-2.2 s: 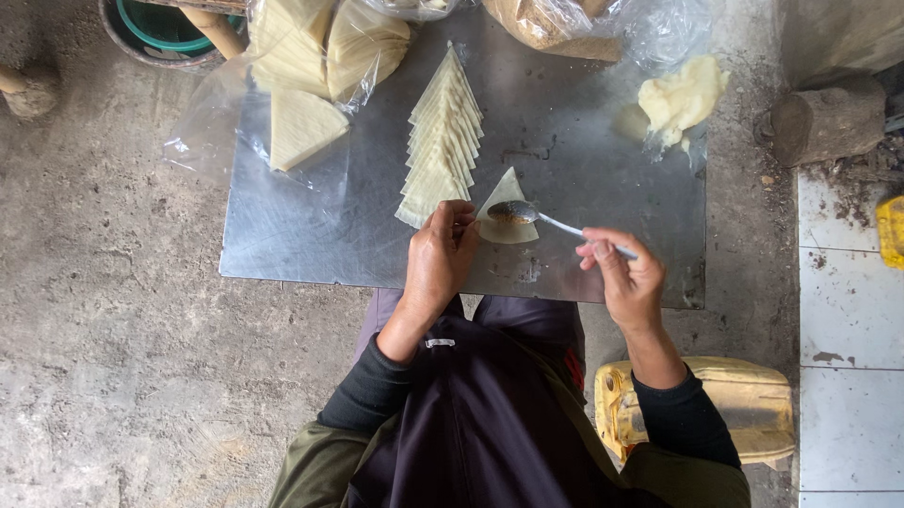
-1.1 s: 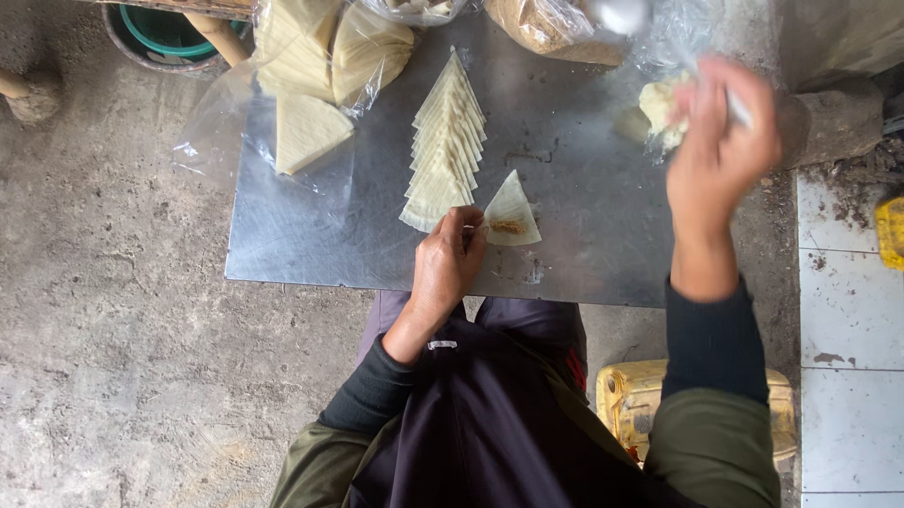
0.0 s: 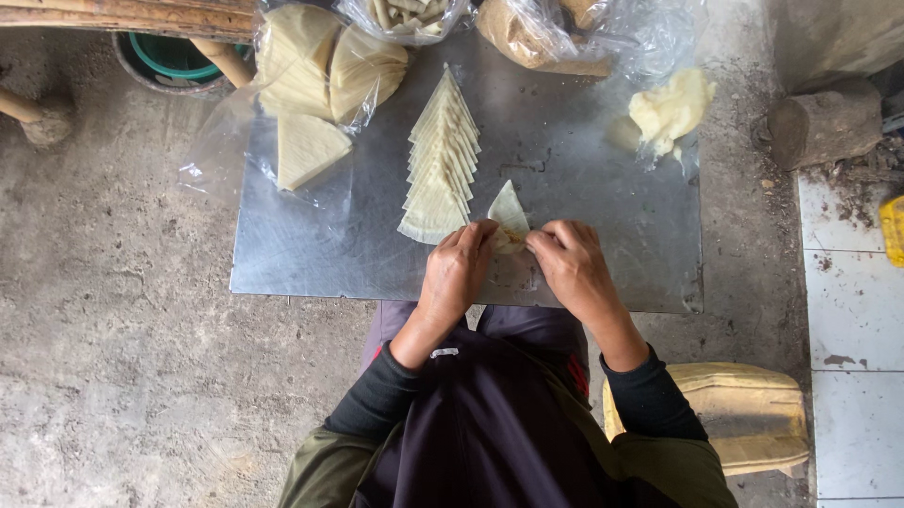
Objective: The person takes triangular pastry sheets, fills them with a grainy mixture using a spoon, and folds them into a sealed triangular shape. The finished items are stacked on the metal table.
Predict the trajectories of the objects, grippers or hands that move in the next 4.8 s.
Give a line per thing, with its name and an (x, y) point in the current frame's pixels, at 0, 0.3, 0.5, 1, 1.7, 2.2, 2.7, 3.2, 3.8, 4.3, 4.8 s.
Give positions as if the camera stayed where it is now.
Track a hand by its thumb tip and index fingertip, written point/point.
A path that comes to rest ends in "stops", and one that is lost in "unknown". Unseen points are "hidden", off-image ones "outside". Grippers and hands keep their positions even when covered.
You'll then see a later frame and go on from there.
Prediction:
triangular pastry sheet: (508, 222) (509, 223) (509, 224) (508, 217) (510, 210) (510, 211) (506, 209) (505, 208) (506, 204) (509, 212) (502, 202)
left hand: (491, 239)/(490, 225) (494, 242)/(492, 227) (494, 242)/(495, 225) (497, 246)/(501, 231) (497, 226)/(499, 214) (500, 228)/(495, 221) (498, 224)/(490, 211) (493, 220)/(488, 210) (497, 212)/(488, 203) (490, 223)/(494, 215) (440, 221)/(433, 205)
right hand: (530, 248)/(530, 238) (531, 244)/(531, 232) (536, 236)/(533, 220) (513, 248)/(514, 236) (518, 225)/(517, 220) (515, 234)/(517, 229) (509, 231)/(517, 223) (512, 225)/(517, 218) (518, 215)/(515, 208) (517, 225)/(520, 218) (488, 220)/(509, 162)

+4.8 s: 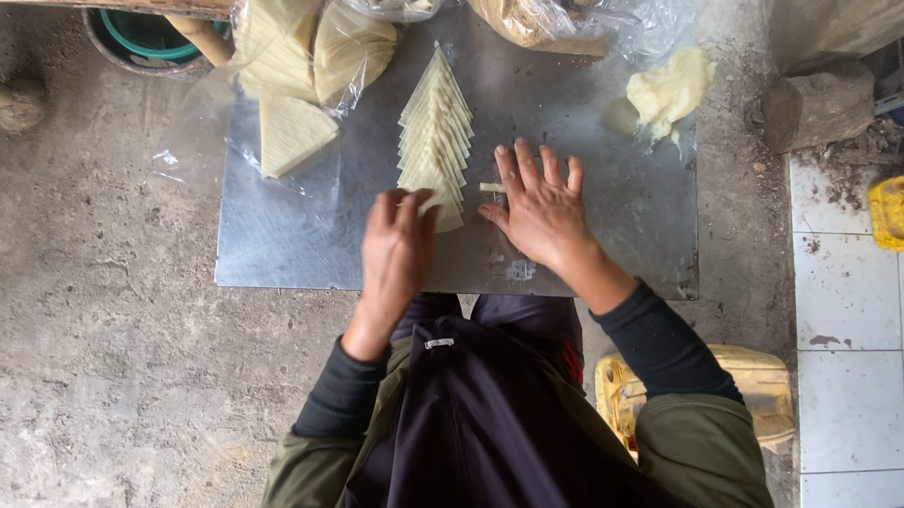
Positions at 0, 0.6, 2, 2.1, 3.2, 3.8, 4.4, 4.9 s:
metal spoon: hidden hidden hidden hidden (602, 4) (597, 7) (594, 155) (538, 237)
triangular pastry sheet: (496, 188) (481, 155) hidden hidden hidden hidden hidden hidden
triangular pastry sheet: (438, 206) (438, 206) (539, 119) (532, 132) (503, 218) stops
left hand: (433, 208)/(425, 192) (414, 218)/(393, 214) (428, 203)/(424, 189) (443, 216)/(441, 196) (472, 219)/(462, 218) (473, 221)/(462, 218) (469, 225)/(458, 220) (463, 227)/(458, 220)
right hand: (482, 207)/(503, 146) (491, 155)/(498, 156) (543, 132)/(543, 126) (528, 163)/(528, 154) outside (635, 0)/outside (657, 173)/(652, 166) (581, 268)/(575, 253)

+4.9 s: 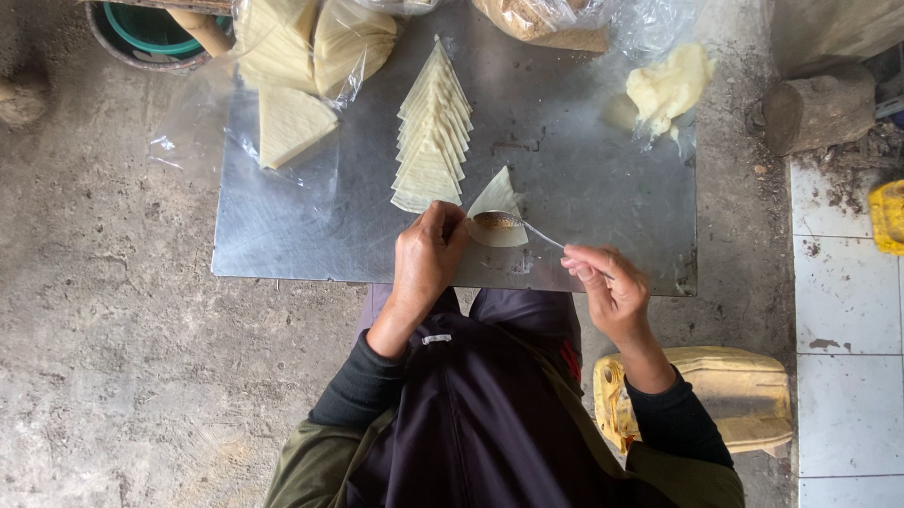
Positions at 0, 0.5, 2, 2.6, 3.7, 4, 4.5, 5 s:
left hand: (462, 222)/(457, 216) (465, 225)/(458, 213) (478, 228)/(475, 205) (482, 229)/(478, 213) (487, 231)/(489, 219) (488, 251)/(489, 224) (486, 250)/(490, 224) (490, 217)/(487, 199)
right hand: (579, 264)/(573, 249) (580, 270)/(573, 261) (520, 246)/(520, 236) (524, 241)/(528, 238) (506, 243)/(504, 232) (509, 243)/(501, 230) (507, 234)/(501, 221) (507, 218)/(508, 210)

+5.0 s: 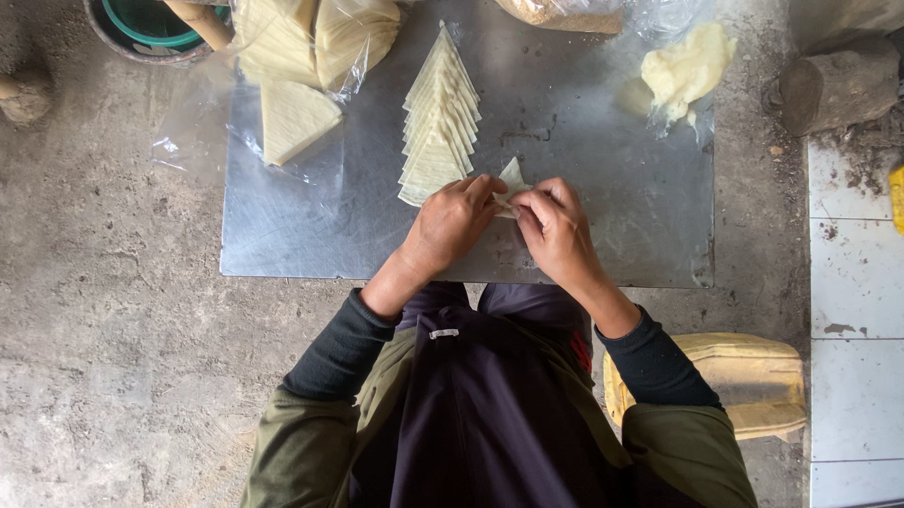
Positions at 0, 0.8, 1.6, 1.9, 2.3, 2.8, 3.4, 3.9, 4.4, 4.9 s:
triangular pastry sheet: (508, 192) (509, 189) (507, 189) (507, 187) (507, 184) (508, 204) (502, 175) (502, 173) hidden hidden
left hand: (498, 209)/(496, 190) (498, 211)/(497, 203) (497, 200)/(489, 188) (502, 202)/(491, 190) (496, 190)/(491, 177) (493, 217)/(492, 207) (422, 193)/(413, 175) (415, 202)/(400, 195) (420, 197)/(407, 198) (441, 186)/(425, 176)
right hand: (517, 209)/(517, 201) (509, 213)/(513, 209) (508, 211)/(516, 198) (511, 202)/(515, 196) (513, 197)/(519, 190) (512, 220)/(517, 207) (484, 201)/(507, 130) (510, 177)/(516, 165) outside (450, 198)/(452, 176)

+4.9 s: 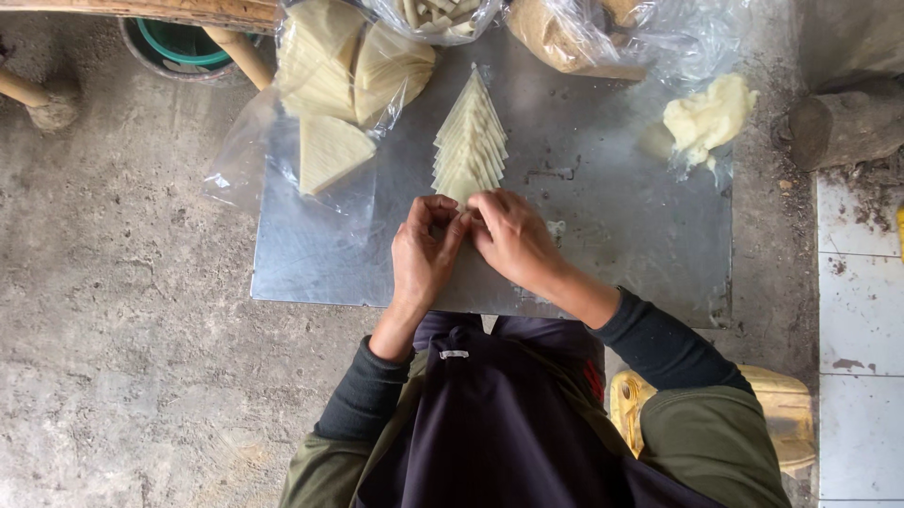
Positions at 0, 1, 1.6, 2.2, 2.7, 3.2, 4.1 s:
metal spoon: hidden hidden hidden (645, 36) (641, 28) (679, 40) (573, 233)
triangular pastry sheet: (463, 202) (579, 184) (534, 213) (528, 232) stops
left hand: (463, 216)/(447, 205) (449, 184)/(445, 140) (493, 219)/(487, 197) (495, 235)/(485, 220) (496, 236)/(486, 223) (494, 233)/(483, 221) (488, 234)/(479, 222)
right hand: (470, 227)/(474, 206) (590, 171)/(588, 165) (519, 248)/(515, 237) (650, 78)/(695, 47) (675, 20)/(663, 22) (735, 50)/(716, 47) (624, 248)/(609, 240)

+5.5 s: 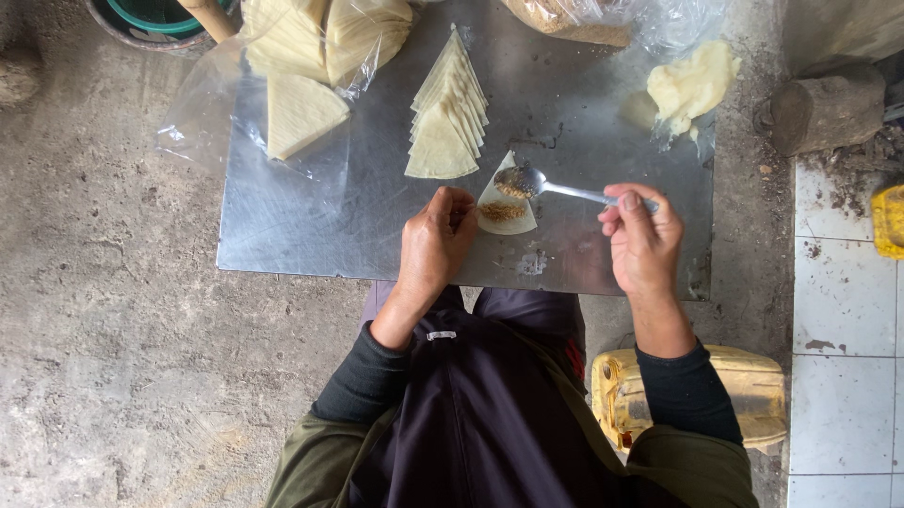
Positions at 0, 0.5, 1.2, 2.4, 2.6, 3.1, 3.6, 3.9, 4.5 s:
metal spoon: (568, 190) outside hidden hidden hidden hidden hidden hidden hidden
left hand: (474, 210)/(464, 199) (475, 206)/(470, 198) (487, 218)/(483, 207) (496, 222)/(493, 207) (499, 222)/(498, 207) (494, 230)/(498, 216) (497, 229)/(500, 210) (487, 210)/(494, 197) (496, 193)/(486, 181)
right hand: (630, 197)/(620, 192) outside (536, 240)/(544, 219) (515, 223)/(518, 207) (512, 225)/(515, 212) (513, 223)/(508, 212) (510, 223)/(510, 210) (510, 212)/(511, 202) (507, 214)/(507, 204)

